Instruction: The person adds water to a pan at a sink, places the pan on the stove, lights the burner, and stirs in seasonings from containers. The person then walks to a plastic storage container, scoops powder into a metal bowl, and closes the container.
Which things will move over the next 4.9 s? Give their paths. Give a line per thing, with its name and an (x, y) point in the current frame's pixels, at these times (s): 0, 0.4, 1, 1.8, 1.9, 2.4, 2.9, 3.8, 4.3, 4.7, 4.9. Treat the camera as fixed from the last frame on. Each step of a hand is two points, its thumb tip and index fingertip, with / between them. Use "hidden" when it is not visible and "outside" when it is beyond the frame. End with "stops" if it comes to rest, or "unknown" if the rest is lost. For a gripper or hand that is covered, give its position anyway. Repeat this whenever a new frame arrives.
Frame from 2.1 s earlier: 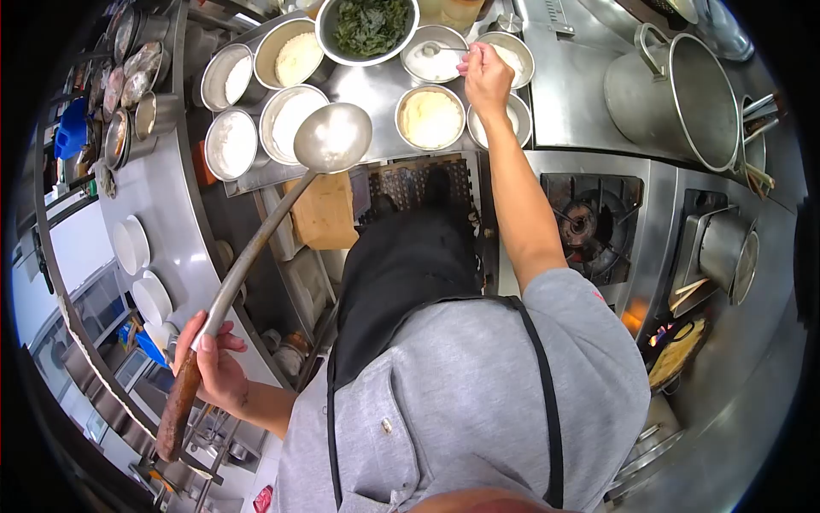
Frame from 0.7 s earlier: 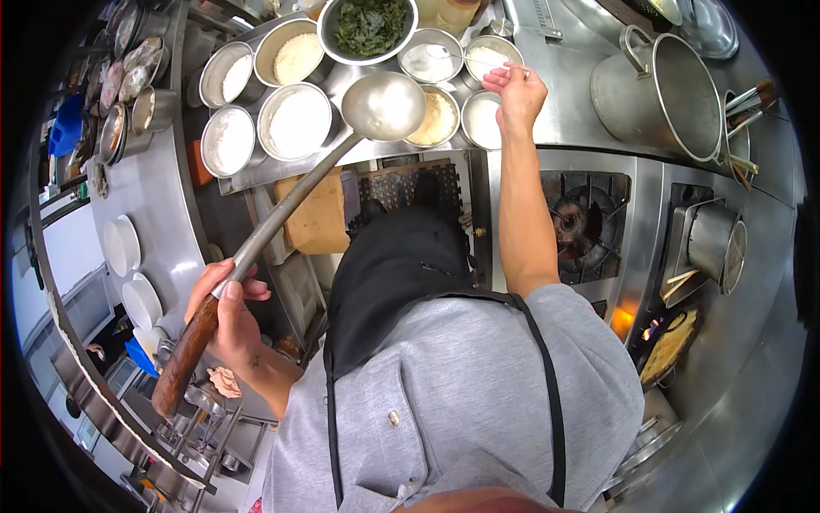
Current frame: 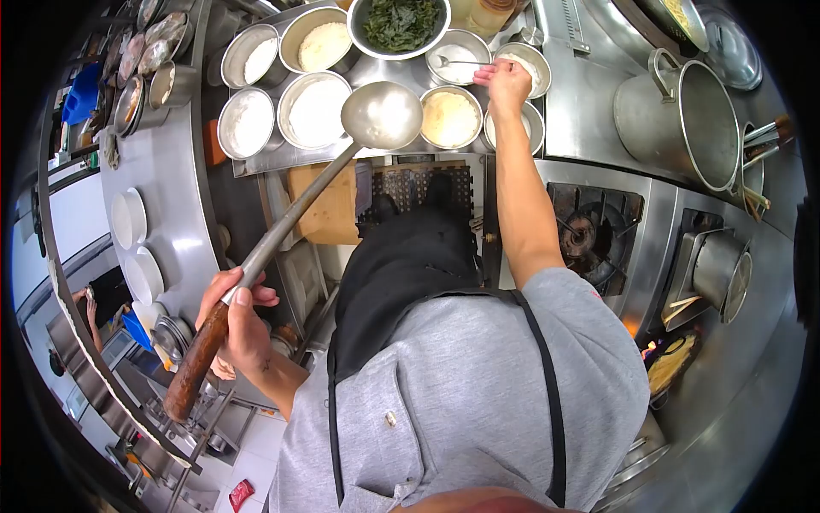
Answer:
long steel ladle with wooden handle: (290, 219) (311, 194) (343, 172) (355, 199) (364, 204) (317, 259) (305, 250) (302, 249) (302, 249) (385, 262) (483, 393)
small metal spoon: (468, 63) (519, 69) (556, 78) (554, 147) (551, 140) (469, 117) (464, 129) (474, 139) (475, 123) (460, 142) (451, 155)
left hand: (240, 294)/(233, 267) (253, 264)/(251, 234) (264, 253)/(259, 220) (275, 276)/(272, 247) (289, 276)/(287, 246) (248, 339)/(240, 314) (244, 334)/(237, 311) (246, 329)/(238, 307) (251, 315)/(246, 293) (297, 308)/(306, 285) (438, 391)/(455, 376)
right hand: (502, 60)/(493, 60) (555, 79)/(545, 75) (585, 89)/(576, 87) (589, 165)/(582, 160) (602, 164)/(593, 157) (490, 118)/(486, 117) (483, 132)/(480, 130) (509, 138)/(501, 137) (493, 128)/(499, 121) (451, 277)/(451, 270) (449, 411)/(450, 389)

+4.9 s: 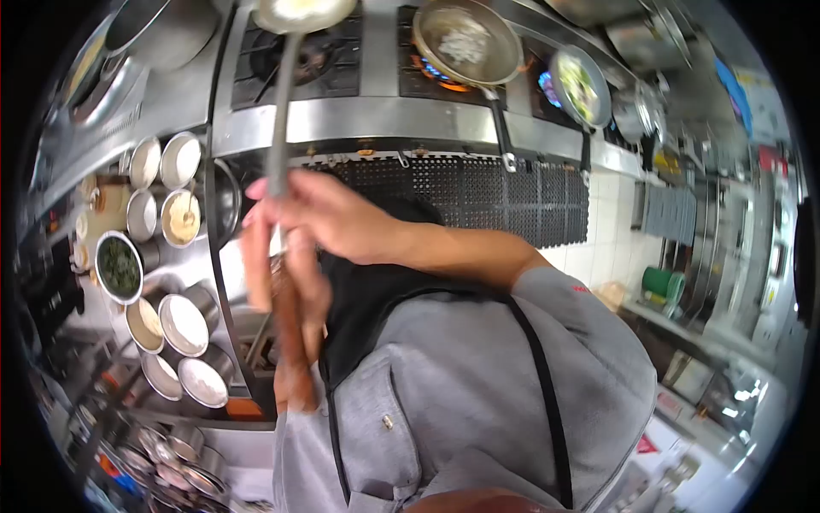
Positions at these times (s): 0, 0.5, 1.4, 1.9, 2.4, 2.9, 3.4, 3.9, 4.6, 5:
long steel ladle with wooden handle: (278, 164) (526, 115) (555, 113) (556, 103) (517, 99) hidden hidden hidden hidden hidden
left hand: (294, 227)/(268, 207) (378, 228)/(371, 214) (399, 201)/(394, 199) (379, 193)/(375, 196) (400, 253)/(396, 256) (505, 319)/(498, 319) (577, 331)/(577, 323) (573, 360)/(566, 360) (553, 458)/(550, 459) (529, 493)/(527, 493)
right hand: (268, 220)/(257, 218) (523, 134)/(530, 130) (550, 105)/(554, 112) (553, 96)/(562, 105) (520, 130)/(525, 109) (562, 178)/(576, 154) (567, 335)/(554, 344) (549, 399)/(542, 406) (529, 471)/(527, 473) (511, 495)/(512, 494)

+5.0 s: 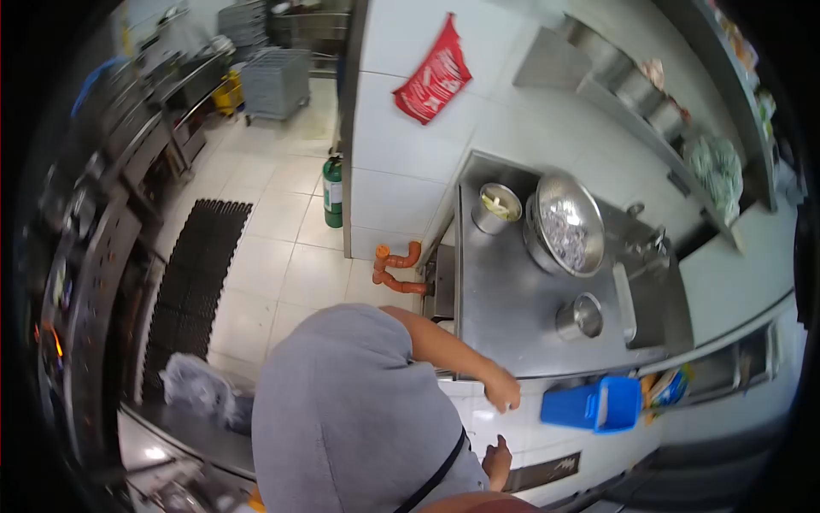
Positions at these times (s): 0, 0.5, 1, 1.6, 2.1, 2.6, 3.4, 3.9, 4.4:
left hand: (500, 413)/(507, 411) (513, 467)/(517, 456) outside outside unknown
right hand: (490, 448)/(500, 438) (554, 510)/(561, 497) outside unknown

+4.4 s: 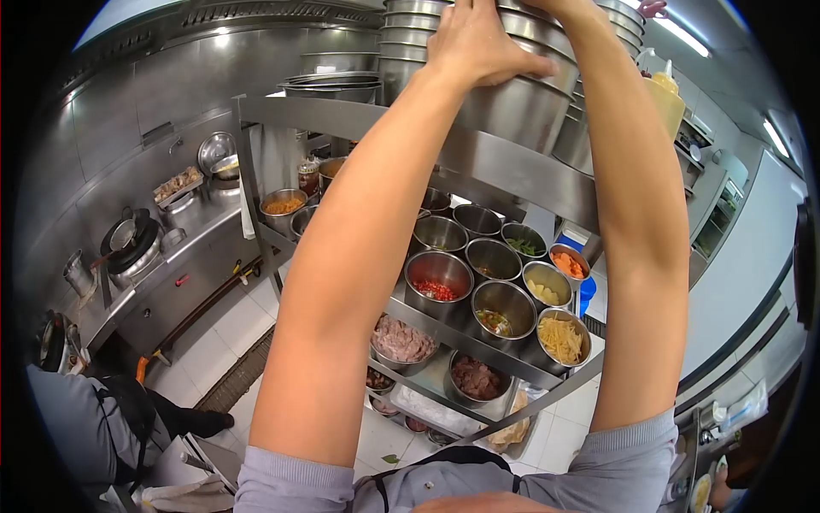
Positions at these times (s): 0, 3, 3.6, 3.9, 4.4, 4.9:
left hand: (552, 62)/outside outside (733, 261)/(739, 213) (683, 416)/(683, 395) (644, 285)/(643, 285) (601, 266)/(595, 264)
right hand: outside (626, 282)/(616, 250) (748, 266)/(742, 249) (730, 262)/(725, 258) (647, 337)/(647, 336) (629, 349)/(628, 354)

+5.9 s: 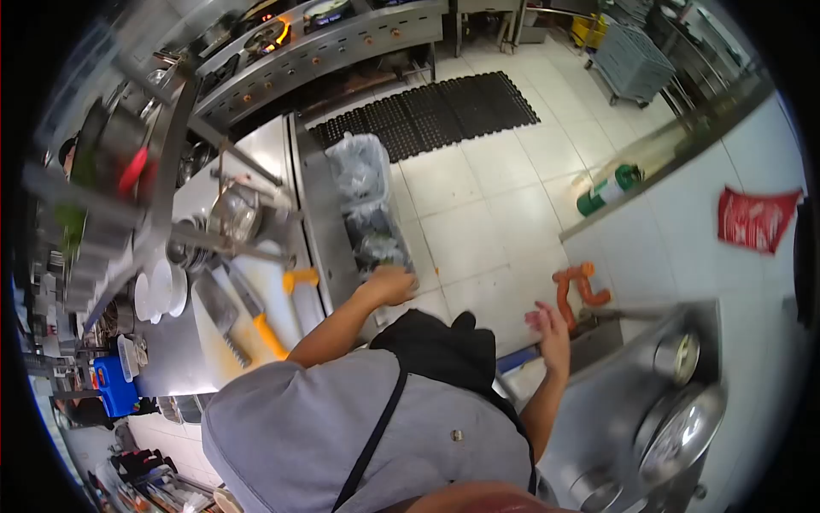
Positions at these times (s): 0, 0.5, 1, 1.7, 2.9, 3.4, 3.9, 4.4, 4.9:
left hand: (415, 298)/(413, 282) (430, 140)/(420, 140) (390, 72)/(393, 78) (313, 63)/(317, 69) (314, 62)/(316, 63) (313, 63)/(316, 64) (322, 66)/(326, 77) (312, 64)/(317, 63) (361, 52)/(364, 63)
right hand: (543, 311)/(535, 304) (567, 184)/(568, 188) (540, 98)/(542, 101) (471, 14)/(471, 19) (461, 10)/(462, 13) (456, 10)/(457, 13) (467, 17)/(466, 21) (474, 12)/(476, 15) (470, 20)/(470, 25)

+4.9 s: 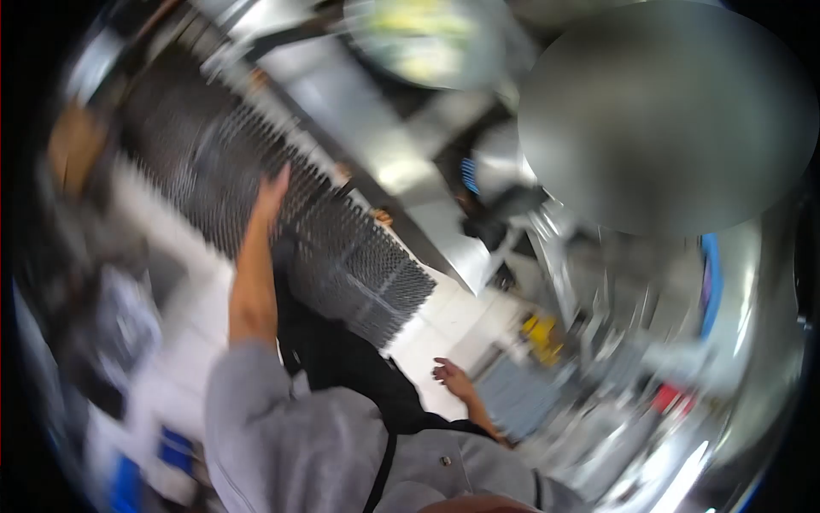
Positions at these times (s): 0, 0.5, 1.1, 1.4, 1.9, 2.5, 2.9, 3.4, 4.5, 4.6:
empty stainless steel bowl: hidden hidden hidden hidden hidden (679, 348) (675, 330) (672, 363) (513, 416) (483, 414)
left hand: (300, 180)/(295, 180) (413, 342)/(405, 336) (493, 344)/(490, 340) (536, 369)/(531, 364) (596, 372)/(592, 369) (641, 351)/(640, 345) (612, 354)/(611, 350) (604, 346)/(601, 343) (508, 428)/(505, 430) (483, 425)/(480, 425)
right hand: (435, 370)/(433, 361) (413, 433)/(408, 431) (466, 418)/(460, 416) (501, 420)/(496, 419) (585, 395)/(586, 390) (676, 352)/(676, 352) (682, 337)/(684, 336) (670, 370)/(667, 371) (541, 402)/(539, 397) (532, 398)/(529, 393)

